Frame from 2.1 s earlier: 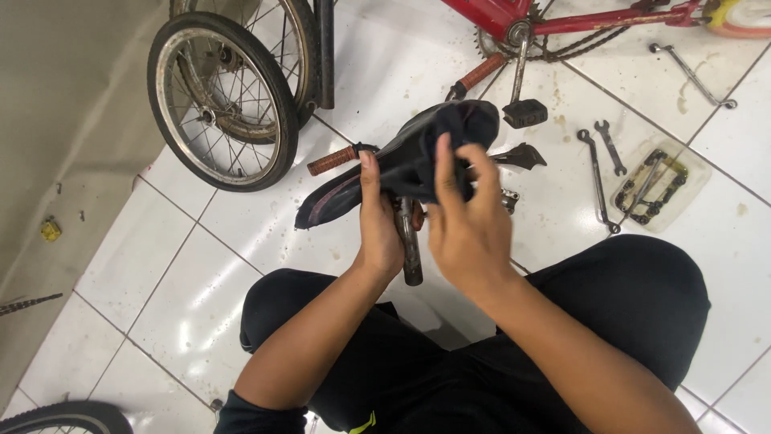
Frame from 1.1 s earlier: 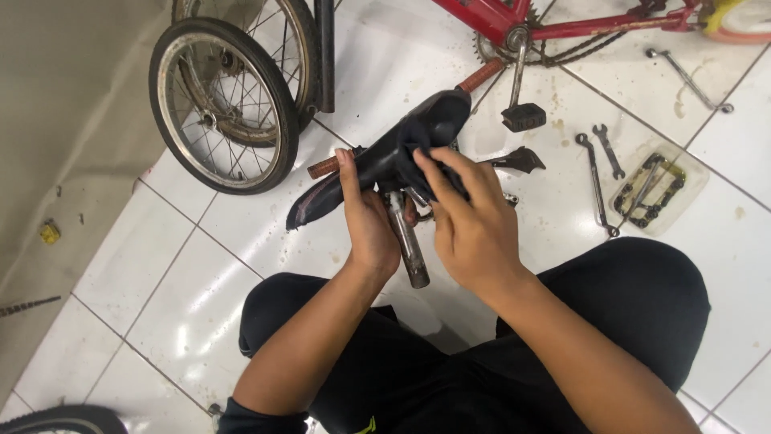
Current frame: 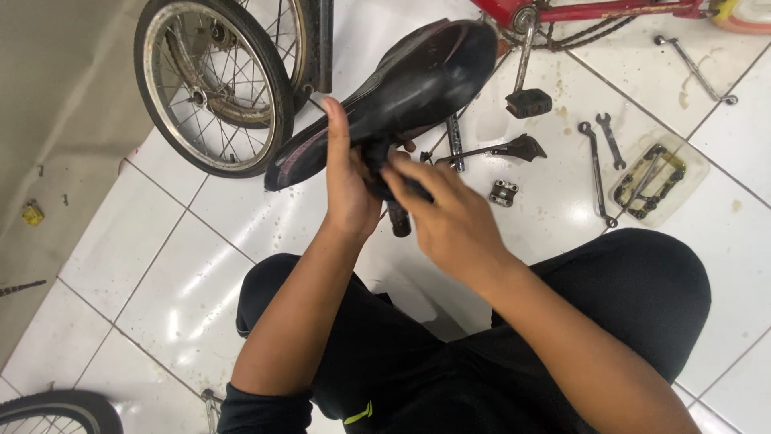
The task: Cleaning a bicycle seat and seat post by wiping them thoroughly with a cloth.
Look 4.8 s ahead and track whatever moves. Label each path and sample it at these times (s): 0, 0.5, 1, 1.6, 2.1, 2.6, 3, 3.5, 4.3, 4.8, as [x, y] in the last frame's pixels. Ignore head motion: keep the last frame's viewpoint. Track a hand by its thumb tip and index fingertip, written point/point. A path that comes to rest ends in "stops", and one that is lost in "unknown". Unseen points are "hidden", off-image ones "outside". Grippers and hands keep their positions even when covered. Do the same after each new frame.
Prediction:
black bicycle seat with metal post: [385, 106] [369, 94] [364, 105] [380, 115] [375, 116] [379, 114] [395, 126] [389, 121] [379, 113] [360, 108]
dark cloth: [392, 172] [385, 173] [398, 166] [392, 189] [418, 188] [415, 220] [397, 219] [396, 211] [414, 176] [396, 182]
left hand: [315, 96]/[398, 106] [289, 97]/[378, 99] [309, 88]/[372, 96] [326, 101]/[388, 118] [333, 106]/[387, 118] [341, 107]/[395, 117] [360, 119]/[402, 128] [353, 126]/[395, 127] [337, 128]/[382, 115] [313, 127]/[358, 108]
right hand: [408, 193]/[383, 173] [409, 201]/[379, 176] [414, 197]/[394, 151] [391, 207]/[374, 174] [413, 201]/[399, 162] [434, 235]/[409, 215] [419, 240]/[399, 219] [410, 231]/[389, 215] [414, 177]/[395, 166] [408, 182]/[384, 166]

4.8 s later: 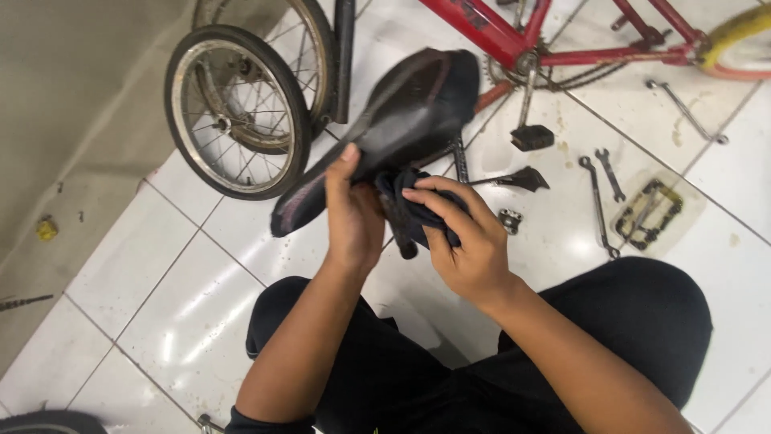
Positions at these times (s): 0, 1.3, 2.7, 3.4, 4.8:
black bicycle seat with metal post: [383, 136] [399, 140] [418, 137] [413, 134] [400, 133]
dark cloth: [416, 205] [407, 235] [416, 203] [412, 212] [403, 194]
left hand: [341, 152]/[380, 136] [344, 137]/[379, 127] [382, 148]/[421, 144] [387, 142]/[420, 150] [351, 139]/[387, 112]
right hand: [427, 206]/[406, 191] [423, 248]/[406, 221] [426, 214]/[404, 188] [421, 235]/[398, 220] [419, 214]/[395, 195]

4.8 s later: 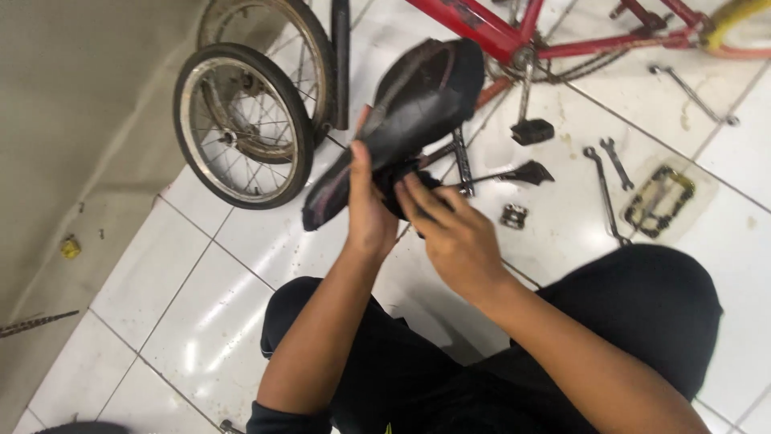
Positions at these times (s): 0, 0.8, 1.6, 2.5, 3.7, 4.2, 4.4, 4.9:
black bicycle seat with metal post: [398, 129] [414, 133] [421, 136] [391, 123] [374, 115] [387, 122] [413, 123] [419, 131]
dark cloth: [404, 189] [426, 213] [436, 183] [415, 205] [417, 189] [417, 218] [427, 169] [435, 191]
left hand: [349, 137]/[385, 109] [343, 146]/[389, 94] [380, 148]/[386, 110] [343, 130]/[368, 94] [307, 137]/[354, 89] [326, 138]/[366, 94] [363, 132]/[396, 102] [359, 135]/[399, 114]
right hand: [420, 209]/[396, 191] [438, 234]/[422, 208] [451, 192]/[431, 166] [442, 208]/[408, 200] [458, 217]/[422, 175] [455, 240]/[420, 207] [429, 201]/[407, 169] [448, 216]/[423, 190]

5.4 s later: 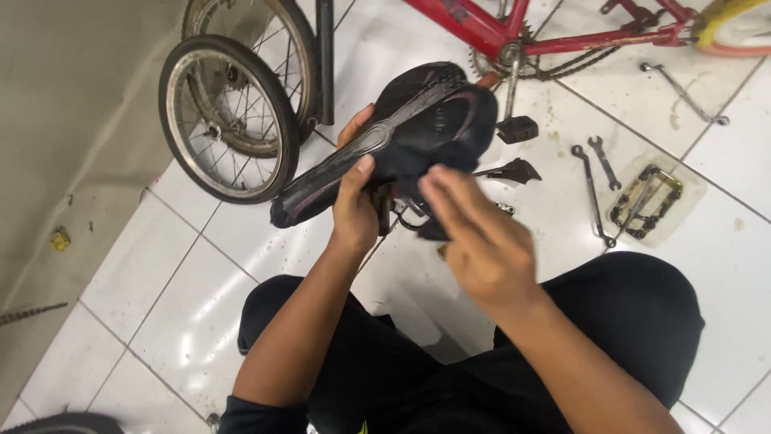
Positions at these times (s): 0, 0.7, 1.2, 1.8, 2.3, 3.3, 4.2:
black bicycle seat with metal post: [388, 141] [400, 179] [404, 200] [398, 224] [399, 212] [385, 208] [340, 199]
dark cloth: [431, 175] [436, 205] [411, 202] [394, 186] [439, 183] [402, 173] [393, 178]
left hand: [367, 161]/[367, 109] [385, 217]/[396, 147] [423, 243]/[430, 180] [429, 242]/[404, 193] [429, 217]/[392, 216] [365, 209]/[377, 180] [285, 134]/[338, 151]
right hand: [451, 200]/[423, 185] [430, 236]/[396, 206] [398, 210]/[387, 191] [404, 198]/[394, 184] [438, 171]/[432, 154] [373, 238]/[395, 165] [399, 188]/[402, 190]

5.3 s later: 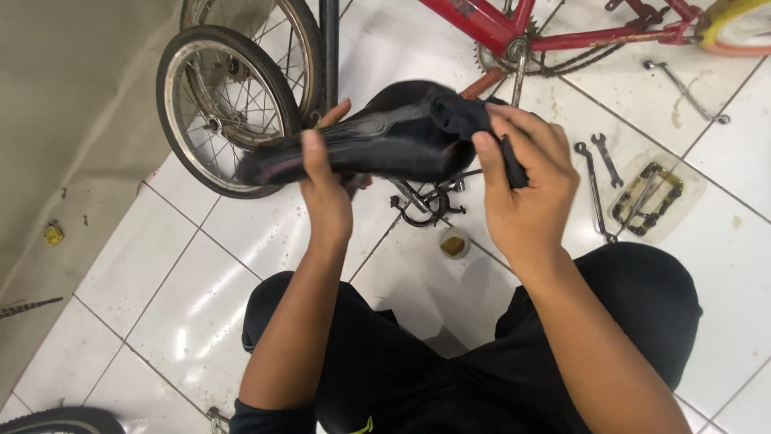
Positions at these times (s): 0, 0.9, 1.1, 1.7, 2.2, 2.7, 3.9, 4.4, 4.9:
black bicycle seat with metal post: [373, 139] [389, 146] [385, 141] [370, 144] [377, 135] [377, 134] [400, 157] [376, 143] [380, 144]
dark cloth: [472, 124] [424, 158] [387, 175] [419, 194] [401, 176] [422, 200] [455, 231] [433, 221] [436, 208]
left hand: [308, 128]/[345, 99] [344, 144]/[370, 124] [328, 141]/[361, 125] [319, 146]/[346, 132] [313, 141]/[355, 127] [313, 143]/[352, 128] [325, 157]/[387, 146] [311, 149]/[376, 143] [313, 152]/[385, 155]
right hand: [478, 132]/[482, 113] [424, 164]/[417, 140] [388, 194]/[374, 179] [410, 187]/[407, 175] [412, 176]/[402, 171] [415, 187]/[415, 172] [436, 189]/[433, 176] [420, 197]/[418, 176] [437, 180]/[431, 156]

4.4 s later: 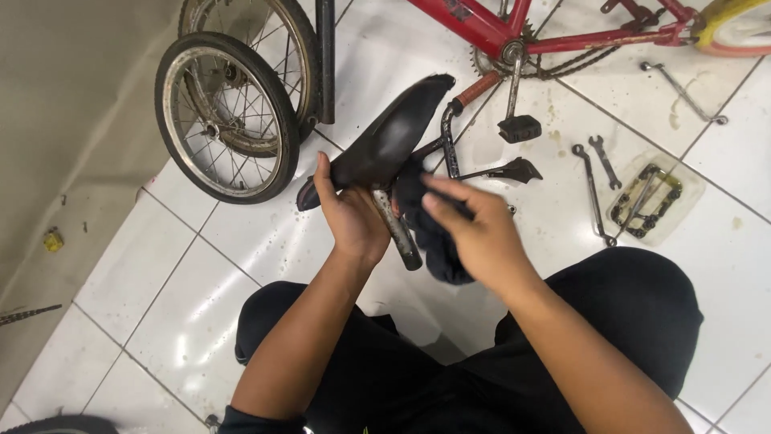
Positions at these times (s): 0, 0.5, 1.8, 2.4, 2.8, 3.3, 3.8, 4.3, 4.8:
black bicycle seat with metal post: [378, 147] [382, 148] [353, 123] [346, 117] [372, 128] [395, 123] [372, 164] [382, 172] [367, 172]
dark cloth: [434, 227] [437, 213] [379, 182] [419, 214] [411, 199] [433, 211] [423, 221] [402, 206] [416, 170]
left hand: [313, 152]/[378, 148] [315, 155]/[387, 160] [293, 148]/[351, 141] [284, 139]/[342, 130] [315, 146]/[350, 138] [416, 141]/[385, 119] [409, 161]/[386, 162] [424, 160]/[397, 172] [394, 143]/[372, 156]
right hand: [422, 202]/[420, 181] [438, 186]/[433, 162] [365, 215]/[367, 183] [393, 221]/[425, 215] [371, 220]/[399, 175] [399, 215]/[412, 172] [386, 236]/[396, 214] [402, 224]/[388, 219] [432, 205]/[420, 176]

